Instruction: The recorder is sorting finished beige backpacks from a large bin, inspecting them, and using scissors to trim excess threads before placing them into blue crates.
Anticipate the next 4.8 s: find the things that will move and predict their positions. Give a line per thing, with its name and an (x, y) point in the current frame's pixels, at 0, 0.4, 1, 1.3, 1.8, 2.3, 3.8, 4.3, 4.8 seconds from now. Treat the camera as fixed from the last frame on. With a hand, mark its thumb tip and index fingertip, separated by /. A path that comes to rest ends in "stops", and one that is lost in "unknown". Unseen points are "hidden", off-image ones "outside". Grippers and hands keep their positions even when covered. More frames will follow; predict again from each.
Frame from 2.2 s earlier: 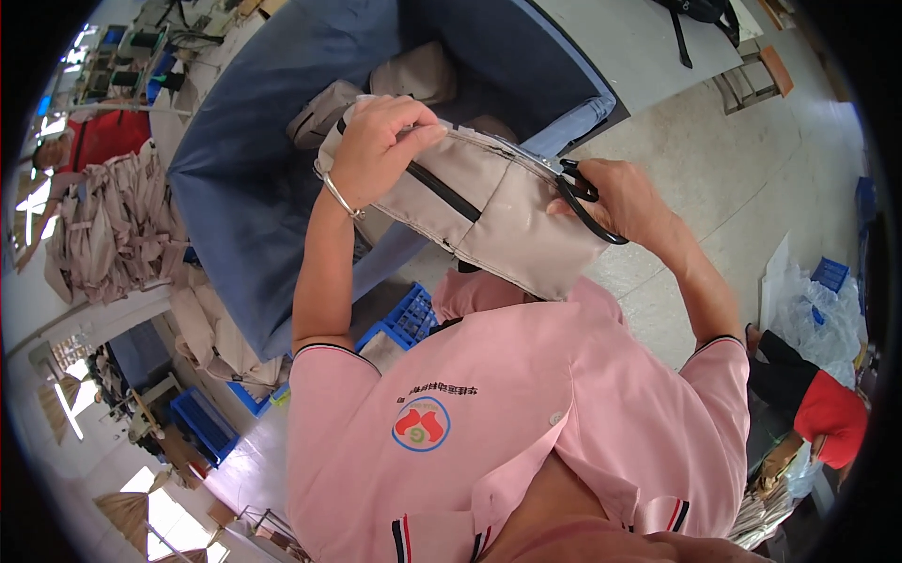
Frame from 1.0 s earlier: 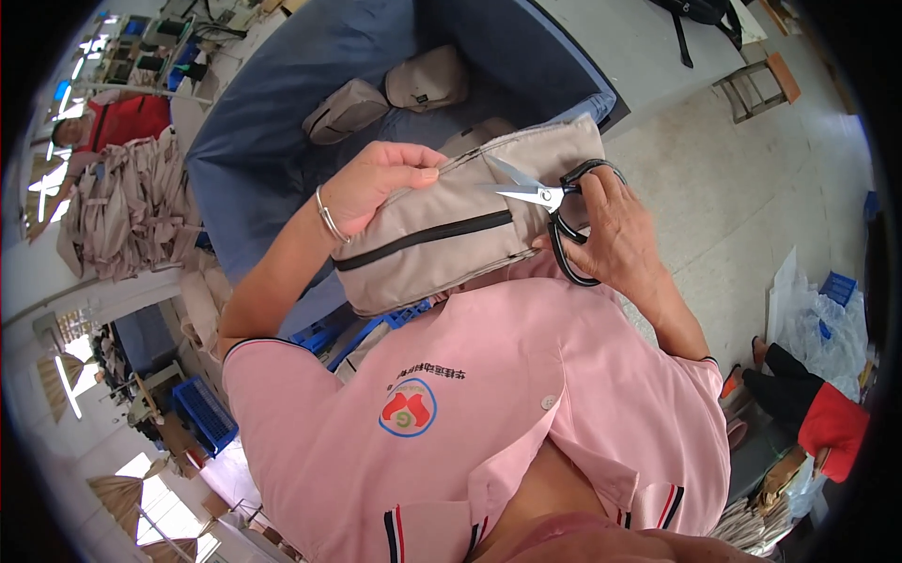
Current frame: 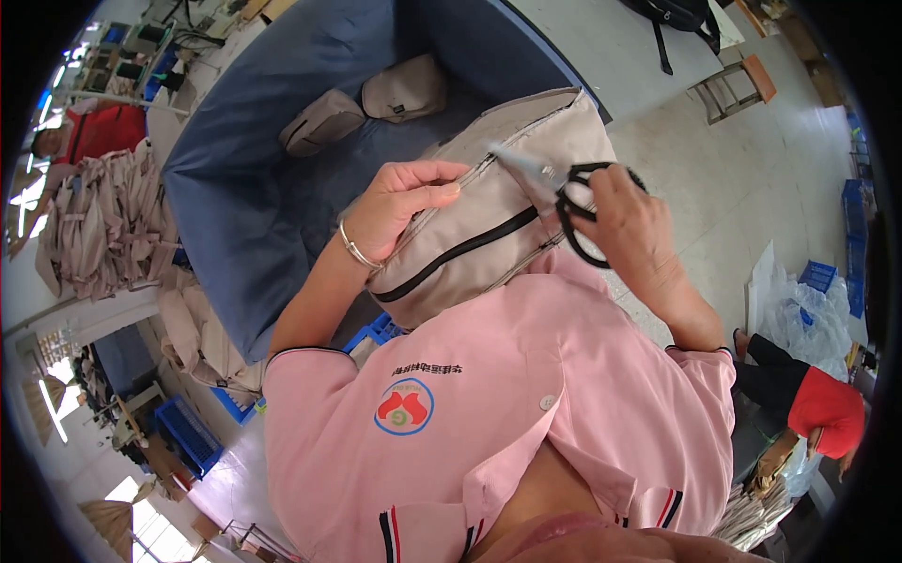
black-handled scissors: (558, 183) (534, 142) (569, 155) (576, 163) (558, 157) (545, 154) (552, 119) (643, 151) (548, 135)
beige backpack with black zippers: (486, 211) (449, 210) (478, 199) (492, 206) (488, 199) (496, 199) (487, 176) (520, 172) (456, 178)
left hand: (453, 193)/(471, 174) (429, 164)/(447, 153) (429, 132)/(428, 126) (438, 136)/(439, 130) (441, 128)/(441, 124) (447, 129)/(447, 128) (373, 172)/(338, 150) (472, 131)/(469, 123) (430, 103)/(425, 100)
right hand: (567, 212)/(600, 193) (537, 168)/(552, 145) (566, 190)/(587, 157) (579, 202)/(599, 166) (560, 193)/(591, 173) (548, 185)/(581, 160) (543, 147)/(579, 139) (629, 145)/(632, 162) (536, 150)/(543, 143)

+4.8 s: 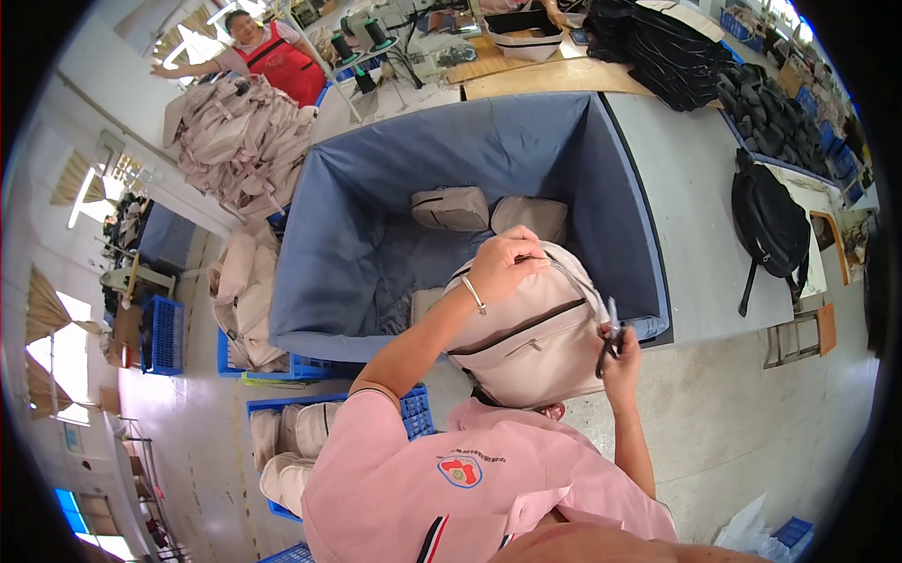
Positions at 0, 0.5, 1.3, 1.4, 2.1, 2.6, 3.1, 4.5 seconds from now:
black-handled scissors: (613, 332) (567, 306) (582, 362) (577, 372) (583, 356) (581, 356) (616, 309) (572, 246)
beige backpack with black zippers: (528, 331) (483, 329) (499, 328) (498, 330) (491, 325) (492, 319) (465, 304) (451, 313)
left hand: (544, 266)/(542, 262) (531, 269)/(532, 259) (533, 256)/(534, 254) (533, 256)/(534, 254) (389, 345)/(401, 352) (441, 351)/(439, 347) (415, 291)/(413, 284) (419, 338)/(426, 332)
right hand: (598, 340)/(606, 337) (549, 321)/(559, 321) (566, 369)/(581, 379) (560, 380)/(582, 380) (567, 366)/(574, 379) (567, 359)/(565, 371) (596, 330)/(611, 327) (558, 275)/(586, 273)

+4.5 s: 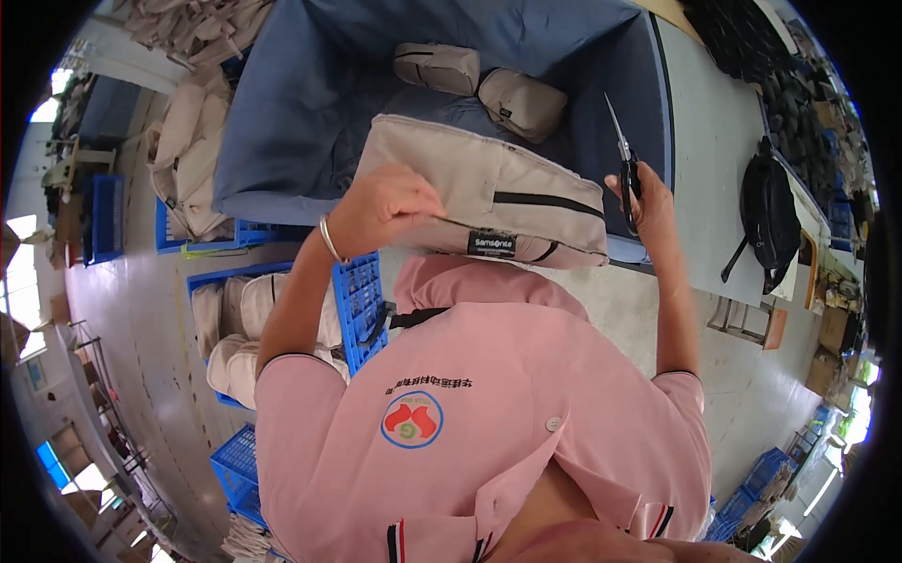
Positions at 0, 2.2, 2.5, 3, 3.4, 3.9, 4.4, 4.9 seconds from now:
black-handled scissors: (626, 158) (569, 157) (589, 194) (629, 100) (685, 206) (682, 217) (585, 22) (482, 65)
beige backpack with black zippers: (479, 194) (173, 319) (222, 336) (214, 329) stops
beige backpack with black zippers: (437, 68) (437, 68) (437, 68) (437, 68) (437, 68) (441, 64) (448, 94) (414, 90)
left hand: (428, 218)/(438, 211) (177, 366)/(176, 367) (258, 336)/(251, 347) (264, 136)/(261, 139) (433, 95)/(432, 104) (449, 79)/(448, 86) (408, 91)/(413, 94) (413, 104)/(414, 111)
right hand: (602, 182)/(629, 191) (570, 151)/(558, 176) (582, 181)/(575, 206) (622, 91)/(615, 106) (673, 202)/(683, 214) (676, 208)/(687, 217) (575, 27)/(596, 39) (479, 82)/(498, 76)

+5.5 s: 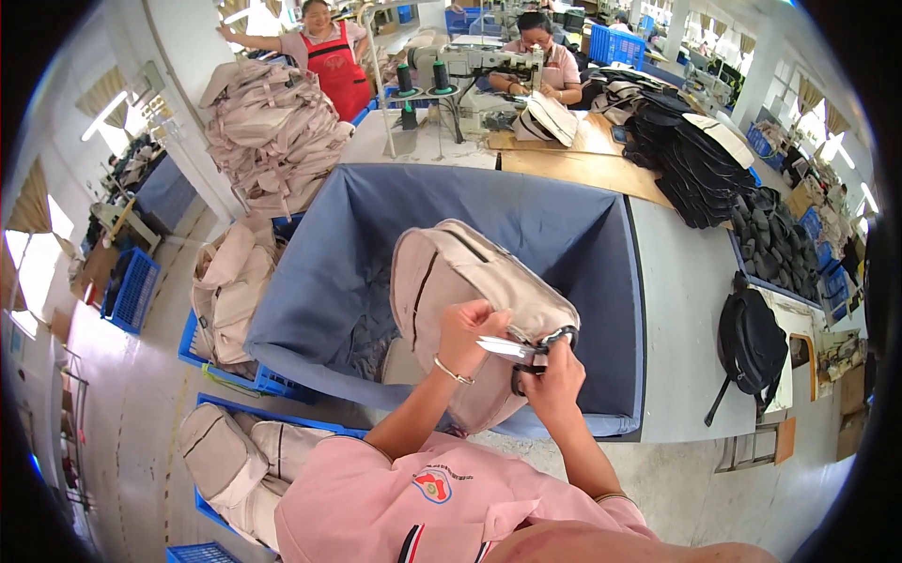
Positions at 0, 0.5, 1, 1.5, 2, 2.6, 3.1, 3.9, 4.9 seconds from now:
black-handled scissors: (524, 350) (594, 459) (586, 471) (594, 399) (579, 467) (568, 454) (568, 446) (563, 436) (571, 401)
beige backpack with black zippers: (476, 310) (517, 415) (511, 419) (509, 424) (506, 424) (503, 422) (504, 421) (500, 416) (501, 414)
left hand: (506, 311)/(498, 329) (489, 408)/(473, 382) (449, 412)/(446, 420) (447, 415)/(436, 431) (445, 413)/(439, 427) (443, 413)/(437, 427) (443, 415)/(432, 430) (439, 418)/(424, 432) (435, 425)/(438, 428)
right hand: (528, 364)/(541, 345) (574, 468)/(580, 469) (564, 477)/(568, 480) (571, 409)/(582, 408) (562, 472)/(585, 471) (552, 461)/(575, 468) (550, 454)/(574, 463) (550, 445)/(572, 456) (553, 409)/(568, 423)

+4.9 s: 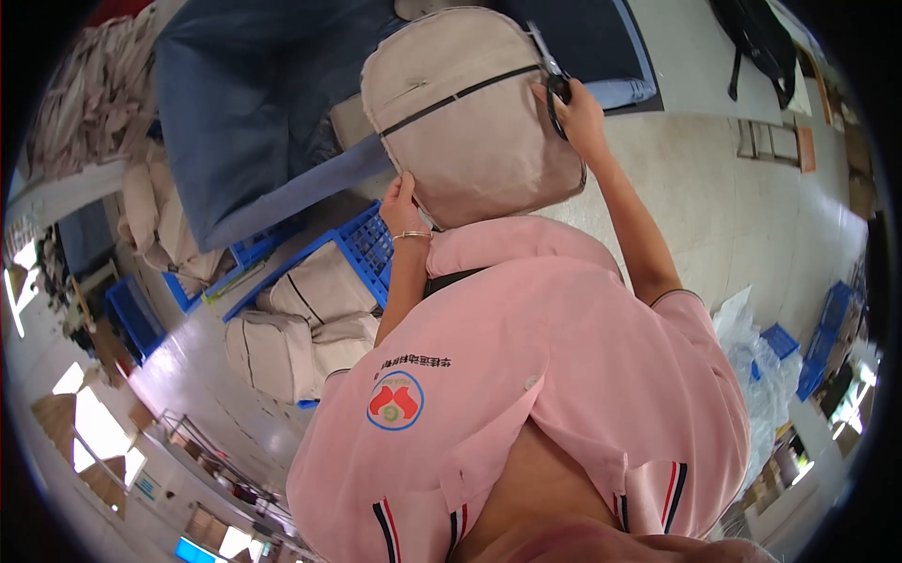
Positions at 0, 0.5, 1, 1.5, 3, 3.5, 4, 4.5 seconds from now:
black-handled scissors: (552, 73) (641, 121) (549, 129) (530, 131) (581, 137) (623, 143) (601, 158) (579, 151)
beige backpack with black zippers: (471, 118) (425, 105) (444, 126) (434, 127) (409, 78) (502, 115) (494, 117) (487, 114)
left hand: (404, 173)/(410, 173) (331, 65)/(328, 56) (487, 59)/(485, 54) (472, 49)/(471, 46) (300, 6)/(310, 15) (509, 183)/(508, 173) (426, 125)/(409, 118) (422, 133)/(416, 124)
right hand: (534, 89)/(562, 102) (613, 122)/(608, 124) (533, 141)/(551, 145) (519, 147)/(544, 143) (579, 141)/(551, 157) (618, 142)/(596, 152) (579, 164)/(586, 172) (561, 163)/(589, 177)

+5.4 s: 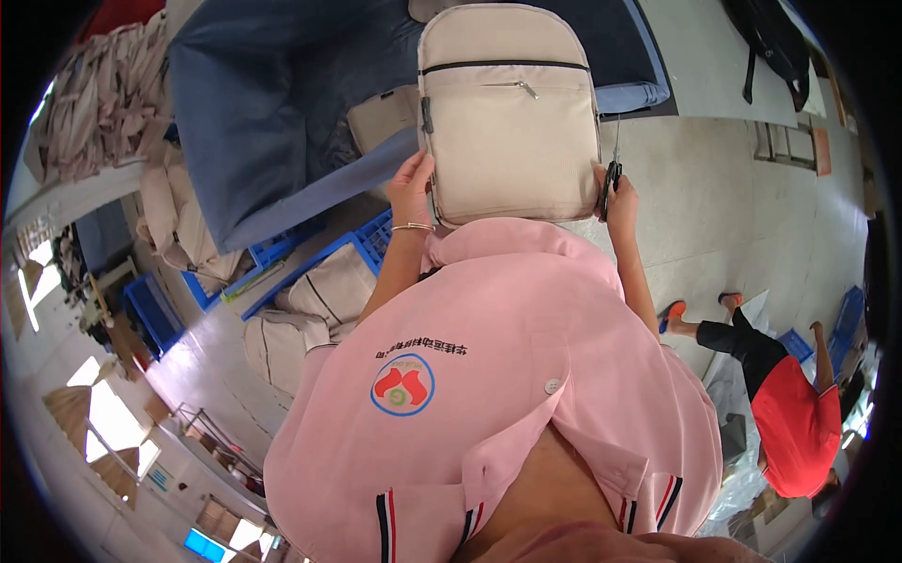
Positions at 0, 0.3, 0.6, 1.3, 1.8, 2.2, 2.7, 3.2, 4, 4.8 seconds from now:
black-handled scissors: (615, 166) (608, 165) (655, 154) (556, 106) (530, 109) (524, 112) (526, 91) (515, 115) (457, 4) (503, 76)
beige backpack with black zippers: (509, 118) (506, 111) (501, 110) (468, 139) (447, 136) (436, 136) (427, 143) (406, 149) (312, 206) (327, 199)
left hand: (426, 158)/(429, 152) (433, 166)/(431, 160) (416, 145)/(418, 134) (426, 85)/(429, 85) (409, 87)/(415, 87) (416, 84)/(422, 86) (335, 194)/(325, 199) (359, 190)/(356, 184) (196, 225)/(203, 201) (206, 231)/(217, 203)
right hand: (598, 168)/(607, 190) (594, 166)/(596, 189) (634, 153)/(633, 160) (557, 140)/(584, 108) (530, 144)/(558, 116) (521, 136)/(548, 121) (514, 115)/(525, 111) (504, 136)/(512, 134) (420, 41)/(433, 37) (491, 122)/(536, 95)

